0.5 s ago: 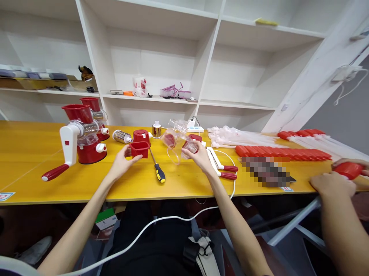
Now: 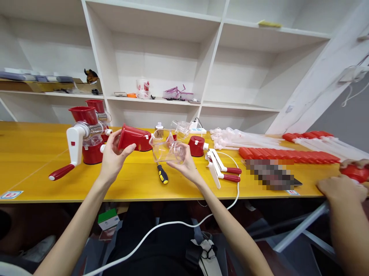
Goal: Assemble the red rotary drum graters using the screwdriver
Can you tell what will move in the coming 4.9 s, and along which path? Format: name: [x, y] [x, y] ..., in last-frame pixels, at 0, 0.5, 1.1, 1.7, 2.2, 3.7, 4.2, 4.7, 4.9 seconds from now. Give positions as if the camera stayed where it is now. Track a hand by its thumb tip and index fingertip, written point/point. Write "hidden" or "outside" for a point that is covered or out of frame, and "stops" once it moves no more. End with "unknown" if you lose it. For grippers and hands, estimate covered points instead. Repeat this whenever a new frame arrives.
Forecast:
red plastic food pusher: [134, 139] [141, 144] [142, 150] [170, 133] [191, 124] [153, 128] [144, 127] [129, 131] [126, 133]
clear plastic grater housing: [170, 150] [166, 156] [165, 157] [174, 149] [185, 141] [147, 147] [140, 146] [130, 152] [129, 153]
red suction base: [145, 143] [145, 143] [145, 143] [145, 143] [148, 141] [136, 173] [137, 172] [133, 174] [132, 175]
left hand: [136, 144]/[127, 130] [149, 155]/[133, 133] [152, 155]/[141, 136] [146, 149]/[140, 138] [152, 138]/[138, 129] [140, 174]/[141, 155] [143, 173]/[135, 156] [136, 173]/[135, 156] [135, 165]/[134, 152]
right hand: [168, 162]/[177, 146] [164, 166]/[172, 149] [164, 165]/[171, 149] [171, 157]/[187, 139] [190, 144]/[194, 139] [148, 154]/[156, 140] [140, 155]/[148, 138] [133, 162]/[137, 140] [131, 164]/[136, 141]

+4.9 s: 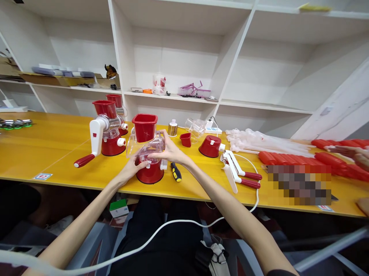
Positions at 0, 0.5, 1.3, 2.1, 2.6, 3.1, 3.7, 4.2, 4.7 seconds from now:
red plastic food pusher: [145, 127] [144, 126] [145, 126] [148, 124] [149, 124] [152, 125] [158, 121] [164, 118] [164, 118]
clear plastic grater housing: [146, 147] [145, 148] [148, 148] [149, 149] [150, 149] [149, 150] [153, 143] [163, 136] [163, 136]
red suction base: [150, 169] [150, 168] [150, 170] [150, 171] [150, 171] [151, 172] [156, 161] [168, 153] [168, 153]
left hand: [150, 160]/[149, 147] [151, 160]/[151, 146] [153, 164]/[149, 151] [152, 161]/[150, 152] [150, 161]/[150, 153] [147, 161]/[149, 153] [149, 157]/[149, 147] [148, 137]/[139, 126] [146, 135]/[134, 129]
right hand: [148, 158]/[153, 136] [155, 138]/[149, 125] [143, 140]/[148, 134] [146, 132]/[149, 112] [143, 129]/[152, 116] [143, 129]/[150, 115] [154, 129]/[162, 114] [163, 128]/[163, 114] [198, 138]/[196, 135]

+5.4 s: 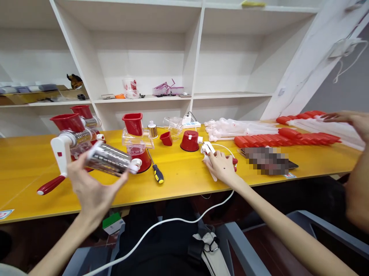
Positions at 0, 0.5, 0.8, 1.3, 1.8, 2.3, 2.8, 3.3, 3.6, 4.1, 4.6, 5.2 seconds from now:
steel grating drum: [112, 159] [177, 155] [172, 155] [156, 159] stops
white crank with red grip: [212, 165] [208, 164] [202, 154] [175, 151] [170, 197] [157, 181] [156, 176] [155, 174] [154, 172] [152, 175] [156, 176] [157, 178]
left hand: [126, 168]/[87, 149] [182, 158]/[172, 147] [175, 158]/[165, 146] [148, 165]/[143, 147] [157, 194]/[165, 173] [145, 187]/[147, 170] [148, 182]/[151, 165] [149, 184]/[149, 157] [151, 179]/[147, 155] [150, 178]/[147, 162] [156, 185]/[149, 157] [155, 183]/[150, 166]
right hand: [207, 162]/[210, 157] [206, 163]/[208, 161] [202, 153]/[202, 151] [175, 147]/[174, 150] [161, 192]/[157, 188] [166, 179]/[161, 183] [161, 175]/[162, 181] [161, 177]/[158, 177] [160, 179]/[159, 172] [156, 184]/[160, 177] [158, 179]/[165, 180] [160, 179]/[165, 181]

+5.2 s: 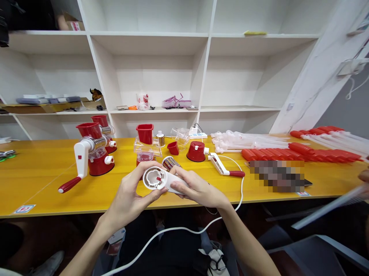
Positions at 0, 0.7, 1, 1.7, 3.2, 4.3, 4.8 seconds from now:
left hand: [165, 186]/[161, 170] [161, 184]/[160, 166] [163, 183]/[158, 164] [164, 188]/[159, 173] [164, 192]/[158, 169] [163, 194]/[160, 169] [164, 196]/[158, 169]
right hand: [169, 183]/[173, 186] [167, 183]/[171, 184] [165, 182]/[170, 183] [160, 199]/[158, 178] [165, 195]/[159, 169] stops

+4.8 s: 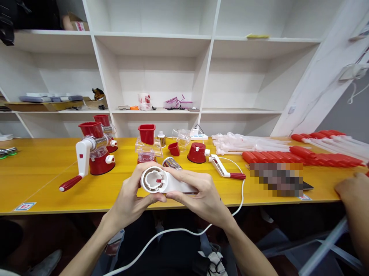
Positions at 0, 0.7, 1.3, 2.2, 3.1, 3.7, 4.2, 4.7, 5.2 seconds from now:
left hand: [166, 196]/[160, 169] [164, 193]/[160, 168] [164, 188]/[158, 173] [165, 185]/[158, 168] [161, 181]/[157, 171] [160, 179]/[155, 171] [158, 182]/[154, 174] [155, 176]/[149, 166] [155, 180]/[152, 167]
right hand: [165, 195]/[162, 169] [166, 193]/[162, 170] [165, 195]/[161, 172] [165, 190]/[162, 168] [161, 192]/[160, 167] [164, 190]/[160, 172] [162, 192]/[159, 173] [172, 188]/[172, 170] [173, 187]/[181, 184]

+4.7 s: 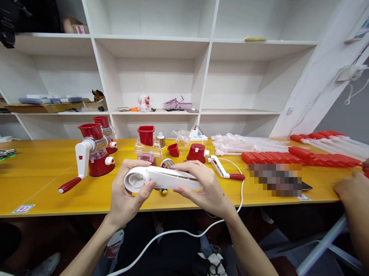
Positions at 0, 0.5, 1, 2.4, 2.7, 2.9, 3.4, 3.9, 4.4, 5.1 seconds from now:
white crank with red grip: [163, 179] [164, 179] [165, 186] [165, 186] [166, 185] [165, 186] [168, 187] [162, 182] [152, 177] [160, 184]
left hand: [155, 178]/[148, 167] [154, 181]/[151, 168] [163, 191]/[159, 182] [162, 188]/[163, 182] [161, 187]/[160, 180] [162, 192]/[160, 184] [165, 192]/[161, 186] [162, 181]/[159, 176] [163, 174]/[152, 166] [162, 172]/[156, 161]
right hand: [171, 190]/[171, 172] [172, 189]/[180, 185] [169, 193]/[175, 191] [169, 191]/[173, 191] [170, 191]/[176, 186] [173, 194]/[179, 190] [170, 191]/[179, 191] [170, 188]/[174, 183] [158, 188]/[155, 177] [157, 184]/[154, 188]

